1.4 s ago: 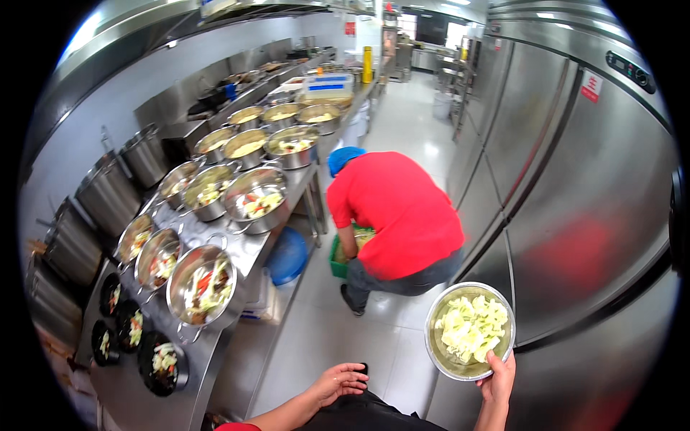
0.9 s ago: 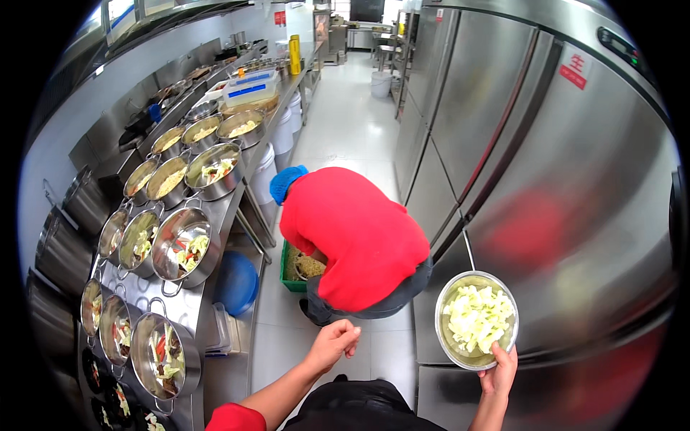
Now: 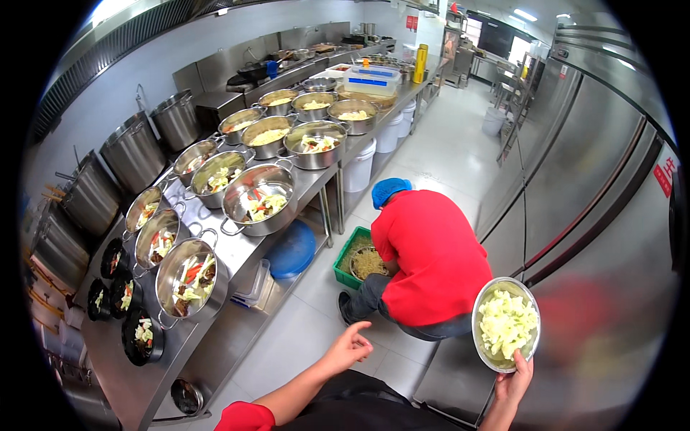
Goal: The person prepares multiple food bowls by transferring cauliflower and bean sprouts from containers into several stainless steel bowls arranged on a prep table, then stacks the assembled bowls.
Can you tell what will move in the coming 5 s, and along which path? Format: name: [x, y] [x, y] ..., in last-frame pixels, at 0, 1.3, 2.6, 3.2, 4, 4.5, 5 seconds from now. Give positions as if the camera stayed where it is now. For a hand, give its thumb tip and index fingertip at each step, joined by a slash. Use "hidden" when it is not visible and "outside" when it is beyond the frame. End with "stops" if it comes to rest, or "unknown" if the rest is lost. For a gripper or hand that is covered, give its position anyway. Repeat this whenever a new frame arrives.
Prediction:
steel bowl of cauliflower: [507, 324] [505, 330] [485, 336] [484, 337] [491, 340] [499, 342] [511, 343]
left hand: [371, 349]/[370, 326] [317, 343]/[317, 318] [315, 354]/[315, 337] [312, 356]/[314, 337] [318, 359]/[320, 341] [322, 352]/[324, 334] [339, 367]/[342, 348]
right hand: [519, 352]/[522, 340] [518, 359]/[521, 347] [501, 367]/[504, 353] [500, 368]/[504, 354] [507, 370]/[510, 356] [516, 372]/[518, 359] [526, 373]/[528, 361]

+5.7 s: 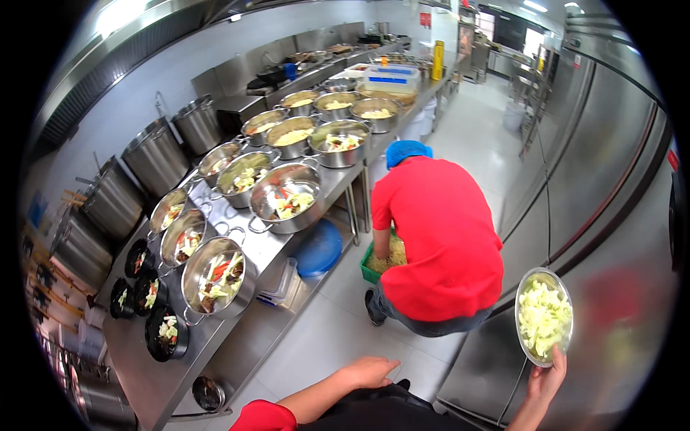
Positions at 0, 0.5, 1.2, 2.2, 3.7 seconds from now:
steel bowl of cauliflower: [543, 317] [549, 298] [543, 248] [512, 145] [409, 64]
left hand: [390, 382]/[397, 363] [392, 386]/[400, 367] [427, 384]/[431, 367] [481, 245]/[477, 241] [427, 111]/[420, 112]
right hand: [557, 347]/[558, 336] [562, 324]/[562, 315] [557, 268]/[553, 262] [524, 155]/[523, 154] [418, 66]/[416, 66]

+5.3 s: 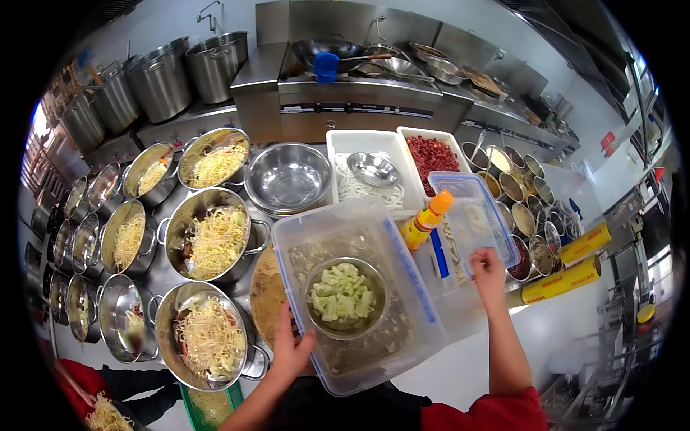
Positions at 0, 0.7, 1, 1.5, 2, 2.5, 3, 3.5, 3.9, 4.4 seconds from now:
steel bowl of cauliflower: [345, 297] [362, 287] [354, 283] [352, 289] [349, 296] stops
clear lid with blue trim: [472, 219] [473, 222] [477, 224] [529, 246] [380, 275] [362, 289] [365, 283] [383, 265] [358, 289] [360, 287]
left hand: [315, 333]/[294, 300] [365, 331]/[373, 305] [362, 319]/[364, 302] unknown
right hand: [471, 257]/[476, 253] [485, 265]/[483, 266] [494, 263]/[493, 261] [528, 302]/[535, 298] [435, 330]/[431, 322] [419, 355]/[411, 348] [417, 288]/[432, 260] [444, 273]/[439, 256] [423, 299]/[433, 280] [416, 286]/[417, 280]

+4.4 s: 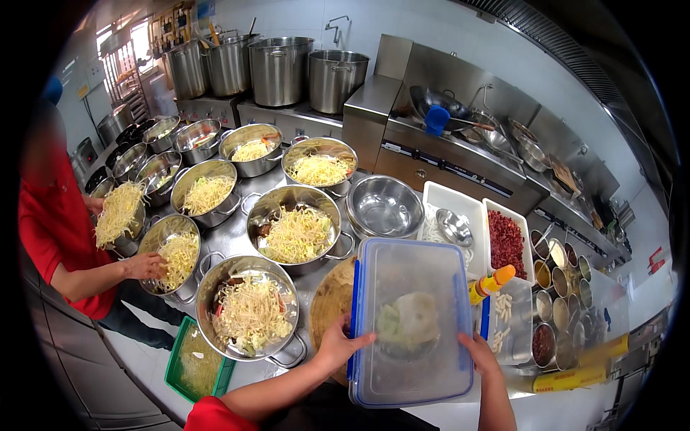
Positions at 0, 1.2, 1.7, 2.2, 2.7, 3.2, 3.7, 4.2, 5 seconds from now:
left hand: [374, 337]/[359, 317] [377, 338]/[361, 323] [375, 336]/[359, 322] [374, 345]/[359, 318] [313, 353]/[305, 331] [256, 324]/[260, 306] [255, 323]/[254, 295] [254, 303]/[254, 283] [184, 269]/[176, 255]
right hand: [460, 336]/[459, 333] [461, 328]/[461, 323] [457, 327]/[471, 320] [464, 326]/[475, 322] [475, 327]/[479, 330] [478, 326]/[482, 330] [476, 327]/[478, 334] [475, 327]/[480, 332] [495, 335]/[500, 331]

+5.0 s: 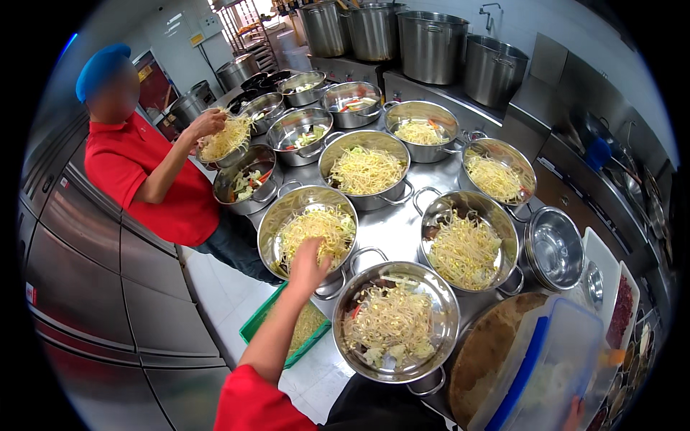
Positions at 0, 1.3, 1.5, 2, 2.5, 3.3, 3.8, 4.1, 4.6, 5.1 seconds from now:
handful of bean sprouts: hidden [293, 221] [286, 210] [331, 175] [369, 174] [306, 119] [306, 140] stops
left hand: [329, 257]/[322, 239] [290, 218]/[292, 214] [278, 204]/[281, 202] [328, 159]/[332, 159] [370, 171]/[369, 162] [296, 119]/[296, 112] [259, 188]/[258, 170] [249, 187]/[249, 179] [243, 190]/[245, 176] [245, 196]/[241, 181]
right hand: [580, 406]/[582, 403] [584, 409]/[585, 407] [584, 406]/[586, 404] [551, 375]/[557, 361] [396, 356]/[398, 353] [369, 305]/[369, 299] [354, 274]/[355, 269] stops

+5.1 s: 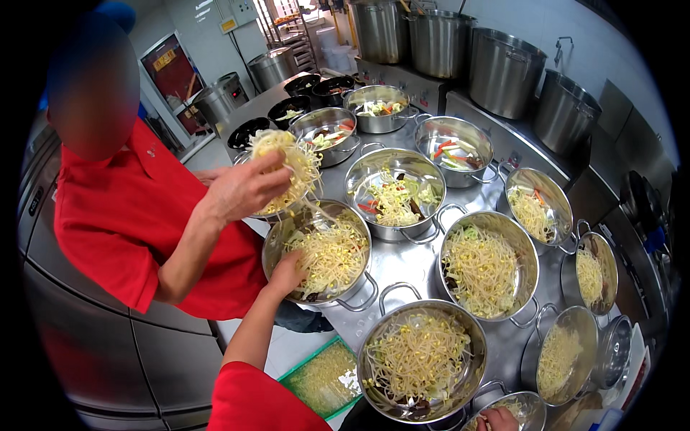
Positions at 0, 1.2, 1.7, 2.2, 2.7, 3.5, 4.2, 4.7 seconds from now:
left hand: [308, 273]/[300, 249] [326, 218]/[329, 192] [359, 216]/[352, 192] [484, 289]/[495, 261] [525, 233]/[528, 221] [536, 200]/[538, 187] [537, 196]/[538, 198] [491, 139]/[485, 125]
right hand: [488, 426]/[491, 419] [477, 430]/[482, 425] outside/[485, 430] outside [488, 351]/[490, 349] [471, 344]/[488, 321] stops

